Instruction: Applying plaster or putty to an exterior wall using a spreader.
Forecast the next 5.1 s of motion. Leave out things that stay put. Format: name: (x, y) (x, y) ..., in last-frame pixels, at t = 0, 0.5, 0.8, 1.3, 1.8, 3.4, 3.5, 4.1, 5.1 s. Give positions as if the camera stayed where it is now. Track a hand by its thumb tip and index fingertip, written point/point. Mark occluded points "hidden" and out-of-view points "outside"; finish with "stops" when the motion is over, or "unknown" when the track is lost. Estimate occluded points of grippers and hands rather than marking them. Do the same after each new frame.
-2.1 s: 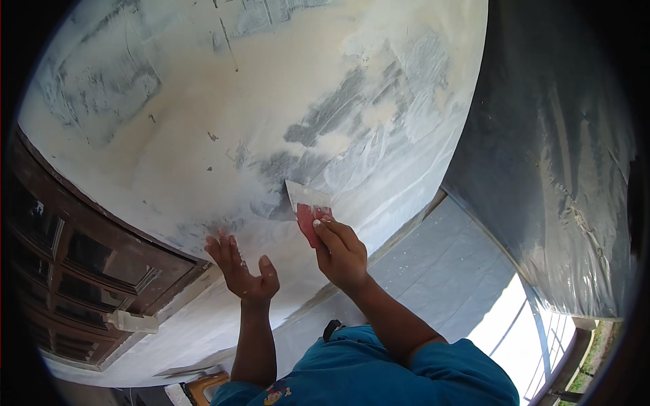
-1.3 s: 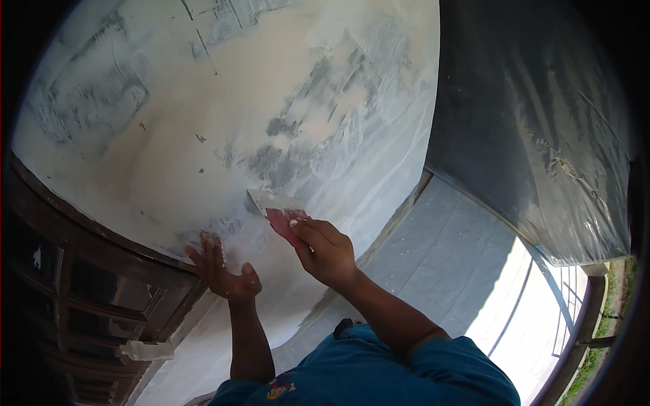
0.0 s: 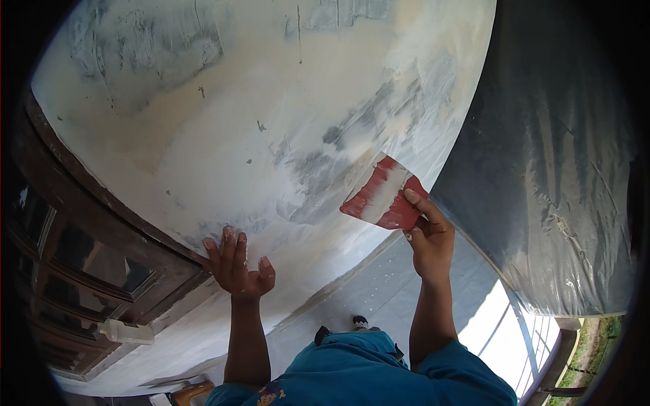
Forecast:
red plastic putty spreader: (384, 195) (413, 151) (369, 142) (402, 145) (397, 144) (365, 165) (348, 183) (333, 221) (313, 192)
left hand: (261, 259)/(243, 234) (255, 261)/(237, 234) (263, 269)/(236, 239) (254, 267)/(227, 237) stops
right hand: (408, 227)/(408, 193) (416, 178)/(423, 169) (352, 177)/(359, 161) (392, 187)/(401, 169) (386, 187)/(395, 166) (361, 201)/(365, 183) (342, 214)/(345, 197) (333, 249)/(332, 234) (316, 228)/(311, 210)

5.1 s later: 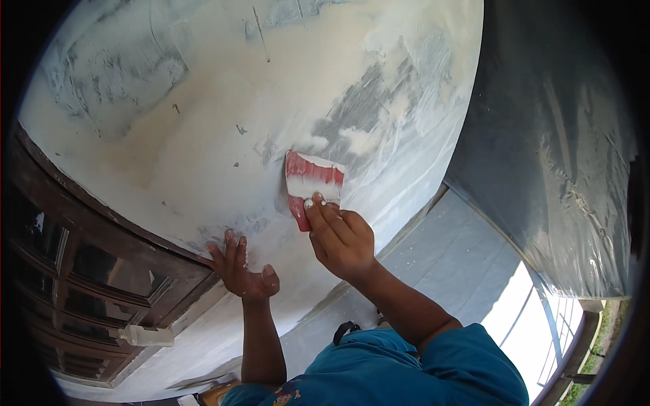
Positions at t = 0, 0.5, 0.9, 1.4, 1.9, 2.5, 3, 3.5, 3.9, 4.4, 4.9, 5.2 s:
red plastic putty spreader: (313, 187) (370, 132) (348, 203) (332, 211) (333, 227) (333, 221) (300, 210) (349, 149) (338, 197) (318, 245) (327, 233) (352, 227)
left hand: (267, 264)/(238, 237) (271, 271)/(243, 239) (265, 273)/(237, 239) (268, 270)/(242, 239) (269, 270)/(244, 239) (271, 270)/(245, 240) (269, 290)/(245, 247) (272, 280)/(250, 239) (274, 280)/(255, 239) (274, 279)/(255, 240) (272, 280)/(258, 243) (271, 276)/(255, 237)
right hand: (320, 223)/(312, 205) (364, 171)/(366, 150) (364, 233)/(364, 215) (350, 239)/(347, 221) (350, 252)/(348, 235) (357, 243)/(349, 229) (296, 241)/(293, 226) (362, 198)/(365, 169) (353, 234)/(350, 214) (338, 262)/(335, 248) (334, 258)/(331, 245) (374, 238)/(378, 217)

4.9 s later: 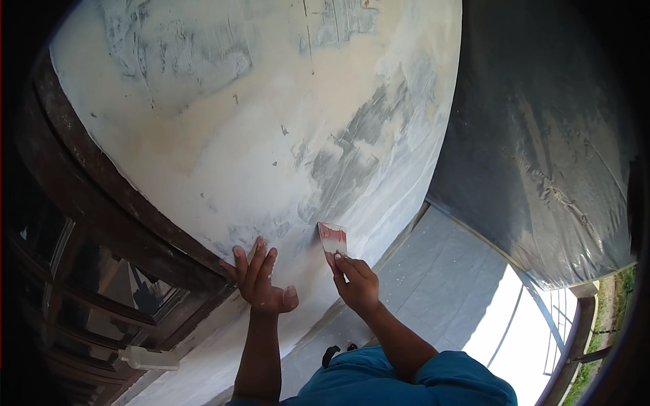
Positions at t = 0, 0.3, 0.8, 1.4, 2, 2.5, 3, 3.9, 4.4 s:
red plastic putty spreader: (333, 244) (357, 235) (370, 221) (374, 213) (324, 215) (359, 200) (342, 237) (314, 261) (302, 260)
left hand: (289, 288)/(271, 252) (288, 282)/(268, 247) (290, 282)/(271, 249) (287, 287)/(265, 255) (282, 295)/(271, 252) (283, 292)/(274, 249) (282, 292)/(278, 250) (285, 295)/(276, 252) (276, 299)/(276, 252)
right hand: (340, 267)/(338, 254) (378, 243)/(380, 224) (402, 244)/(391, 219) (391, 232)/(394, 221) (309, 246)/(318, 225) (358, 233)/(365, 215) (346, 264)/(348, 248) (317, 288)/(316, 272) (300, 287)/(299, 271)

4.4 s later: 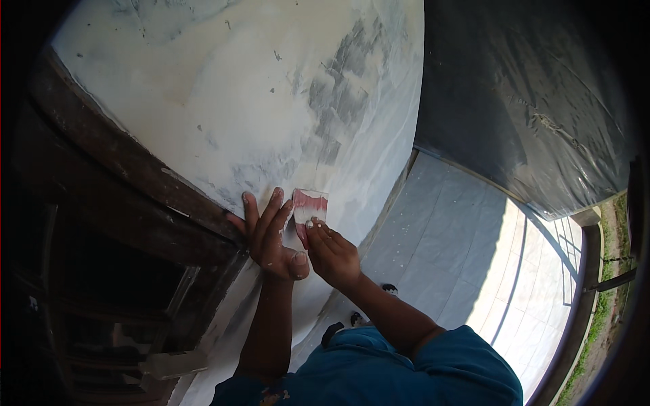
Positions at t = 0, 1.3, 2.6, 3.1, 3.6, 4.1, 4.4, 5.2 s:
red plastic putty spreader: (310, 212) (334, 195) (307, 236) (329, 241) (368, 198) (356, 192) (333, 178) (300, 175)
left hand: (295, 252)/(284, 202) (273, 273)/(248, 232) (273, 268)/(255, 229) (273, 269)/(256, 230) (277, 266)/(257, 230) (277, 259)/(248, 234) (264, 258)/(250, 232) (272, 281)/(251, 251)
right hand: (314, 243)/(310, 225) (347, 225)/(345, 204) (325, 258)/(322, 244) (341, 263)/(341, 248) (387, 208)/(384, 196) (379, 200)/(376, 190) (354, 204)/(349, 185) (317, 220)/(311, 196)

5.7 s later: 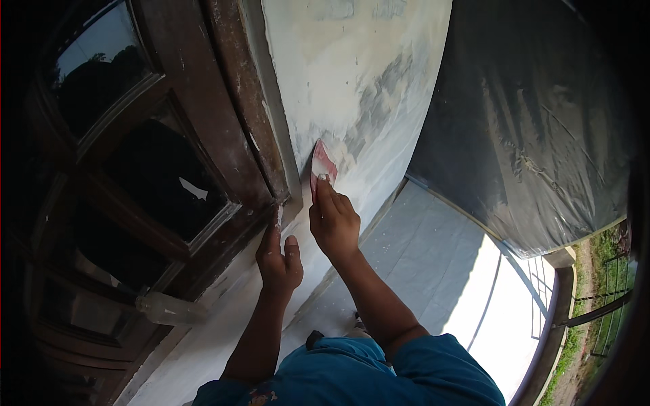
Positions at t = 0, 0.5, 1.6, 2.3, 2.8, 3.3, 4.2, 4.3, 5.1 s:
red plastic putty spreader: (323, 168) (308, 184) (351, 196) (375, 165) (337, 157) (363, 193) (319, 214) (321, 222) (351, 157)
right hand: (320, 201)/(320, 179) (311, 218)/(308, 196) (369, 213)/(366, 199) (379, 189)/(398, 166) (325, 186)/(334, 166) (372, 214)/(374, 202) (338, 225)/(335, 203) (340, 231)/(337, 211) (361, 189)/(359, 169)

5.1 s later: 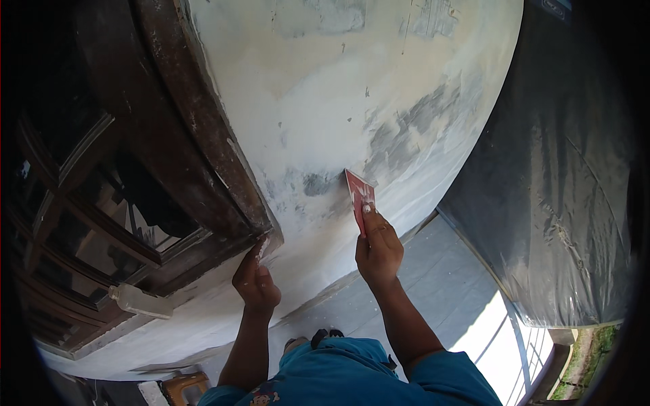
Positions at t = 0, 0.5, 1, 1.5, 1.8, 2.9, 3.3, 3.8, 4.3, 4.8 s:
red plastic putty spreader: (361, 198) (335, 262) (327, 310) (296, 380) outside outside outside outside outside outside
left hand: (259, 266)/(262, 239) (270, 287)/(264, 252) (251, 331)/(256, 303) (219, 387)/(226, 367) outside/(218, 396) outside outside outside (130, 399)/(137, 396) (147, 395)/(158, 400)
right hand: (362, 235)/(365, 214) (345, 279)/(341, 266) (337, 328)/(335, 314) (309, 397)/(307, 383) outside outside outside outside outside outside

